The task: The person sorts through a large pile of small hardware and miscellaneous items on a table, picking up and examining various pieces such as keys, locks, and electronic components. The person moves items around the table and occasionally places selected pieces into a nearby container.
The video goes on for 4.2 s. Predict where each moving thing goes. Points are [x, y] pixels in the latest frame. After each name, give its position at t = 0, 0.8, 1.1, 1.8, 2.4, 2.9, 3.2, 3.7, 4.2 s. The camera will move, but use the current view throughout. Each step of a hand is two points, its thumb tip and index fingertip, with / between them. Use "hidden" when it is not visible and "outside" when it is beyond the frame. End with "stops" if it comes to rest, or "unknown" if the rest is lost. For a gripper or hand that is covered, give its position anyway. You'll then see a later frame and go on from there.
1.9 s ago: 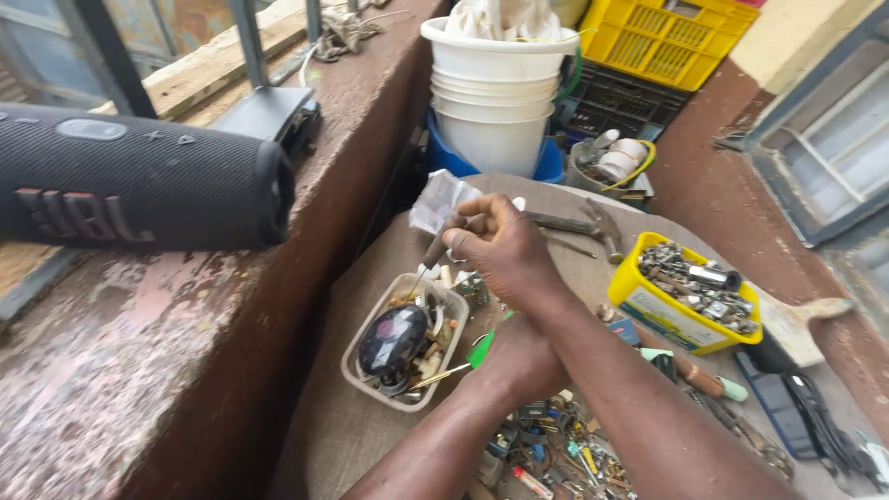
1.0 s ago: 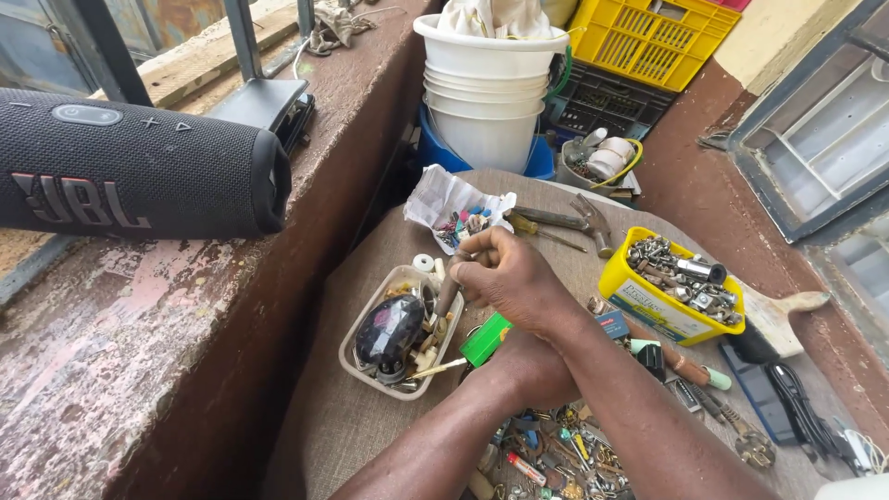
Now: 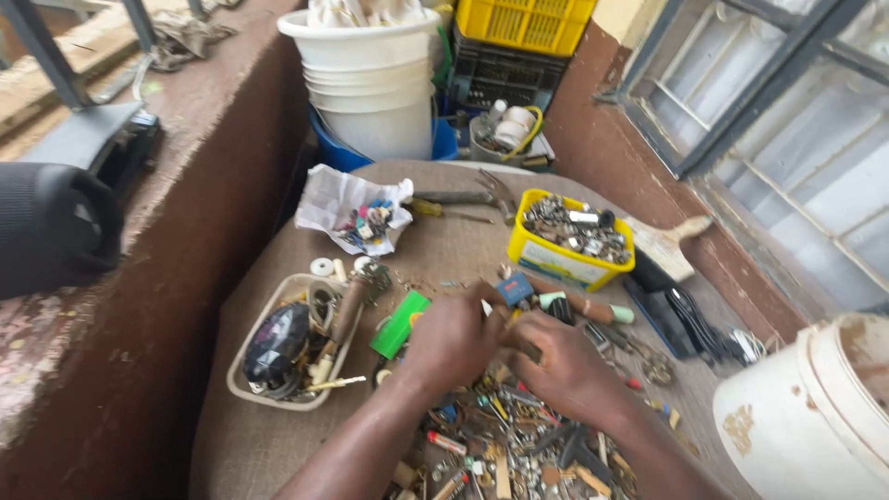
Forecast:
left hand: [498, 312]/[498, 306] [458, 246]/[466, 236] [453, 244]/[461, 234] [443, 235]/[452, 228] [429, 221]/[445, 232] [418, 218]/[447, 232] [470, 260]/[469, 273] [446, 330]/[452, 304] [518, 370]/[511, 373]
right hand: [506, 355]/[497, 347] [470, 422]/[442, 375] [494, 418]/[488, 417] [490, 385]/[492, 361] [502, 398]/[490, 399] [494, 394]/[488, 370] [497, 397]/[492, 375] [507, 401]/[498, 377] [528, 398]/[514, 369]

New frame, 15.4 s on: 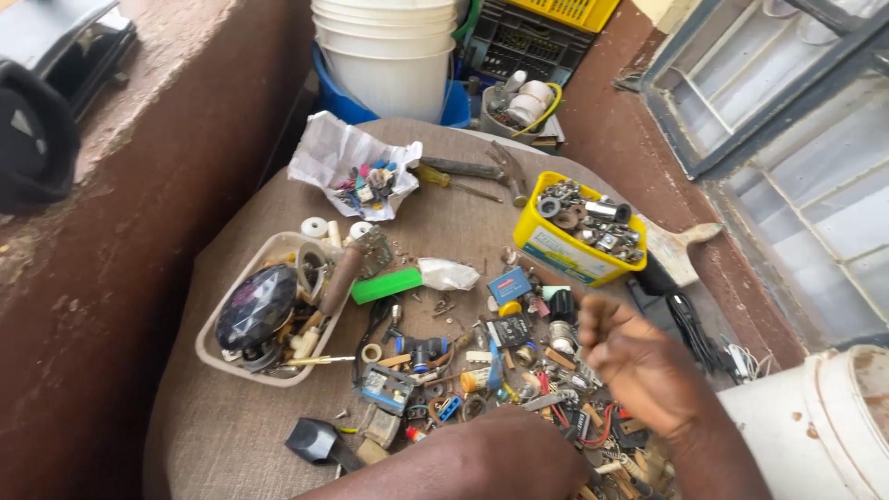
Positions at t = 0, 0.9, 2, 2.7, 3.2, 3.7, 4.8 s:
left hand: [568, 496]/[551, 490] [442, 361]/[430, 350] [441, 302]/[442, 309] [453, 299]/[445, 304] [496, 392]/[484, 376] [468, 394]/[465, 379] [472, 363]/[464, 357]
right hand: [597, 353]/[589, 303] [570, 360]/[551, 349] [460, 372]/[449, 366] [502, 344]/[496, 346] [548, 324]/[525, 329] [496, 397]/[482, 396] [501, 383]/[487, 382]

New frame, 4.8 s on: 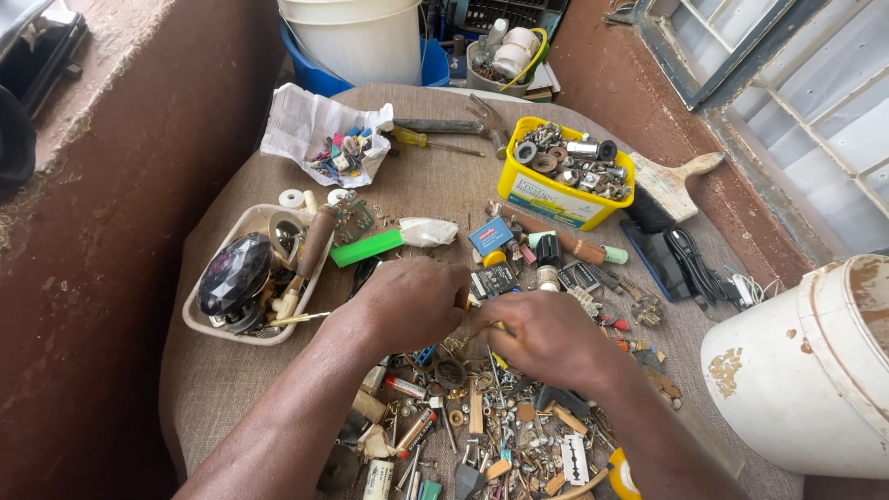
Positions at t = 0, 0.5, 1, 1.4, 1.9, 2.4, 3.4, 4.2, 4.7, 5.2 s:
thin brass pins: [497, 326] [539, 285] [560, 269] [576, 257] [548, 322] [574, 303] hidden hidden hidden hidden
left hand: [458, 310]/[452, 306] [470, 307]/[457, 304] [480, 313]/[483, 312] [472, 318]/[477, 316] [485, 322]/[479, 324] [482, 339]/[479, 329] [469, 316]/[468, 312] [468, 315]/[468, 312] [473, 314]/[468, 308] [481, 309]/[468, 312]
right hand: [488, 325]/[476, 327] [548, 280]/[530, 276] [614, 246]/[590, 252] [577, 269]/[559, 269] [531, 329]/[515, 330] [550, 310]/[539, 315] [559, 329]/[541, 324] [518, 332]/[525, 339] [517, 325]/[507, 324] [524, 322]/[516, 315]

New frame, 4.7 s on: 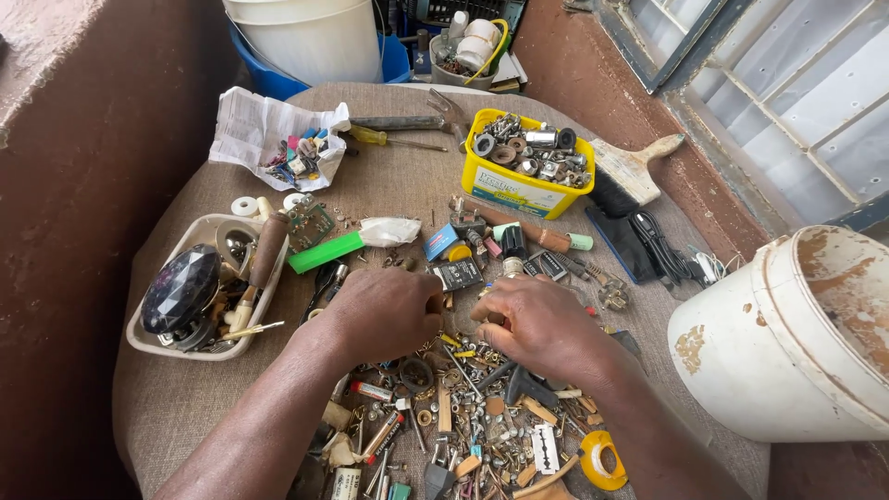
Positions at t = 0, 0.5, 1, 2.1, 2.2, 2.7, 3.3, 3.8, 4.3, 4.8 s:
small component with red wires and connector: hidden hidden [534, 354] [534, 354] [534, 354] [534, 354] [522, 345] [527, 344] [519, 345] [508, 339]
left hand: [435, 313]/[432, 307] [443, 308]/[431, 311] [444, 314]/[441, 312] [468, 344]/[486, 335] [469, 348]/[477, 337] [475, 352]/[469, 345] [471, 306]/[453, 295] [494, 377]/[499, 343] [482, 349]/[473, 342] [454, 297]/[443, 288]
right hand: [481, 321]/[472, 321] [487, 317]/[480, 310] [540, 284]/[542, 271] [558, 294]/[538, 296] [553, 301]/[536, 305] [549, 280]/[531, 276] [535, 343]/[529, 335] [565, 270]/[558, 263] [559, 285]/[557, 283] [533, 357]/[533, 343]

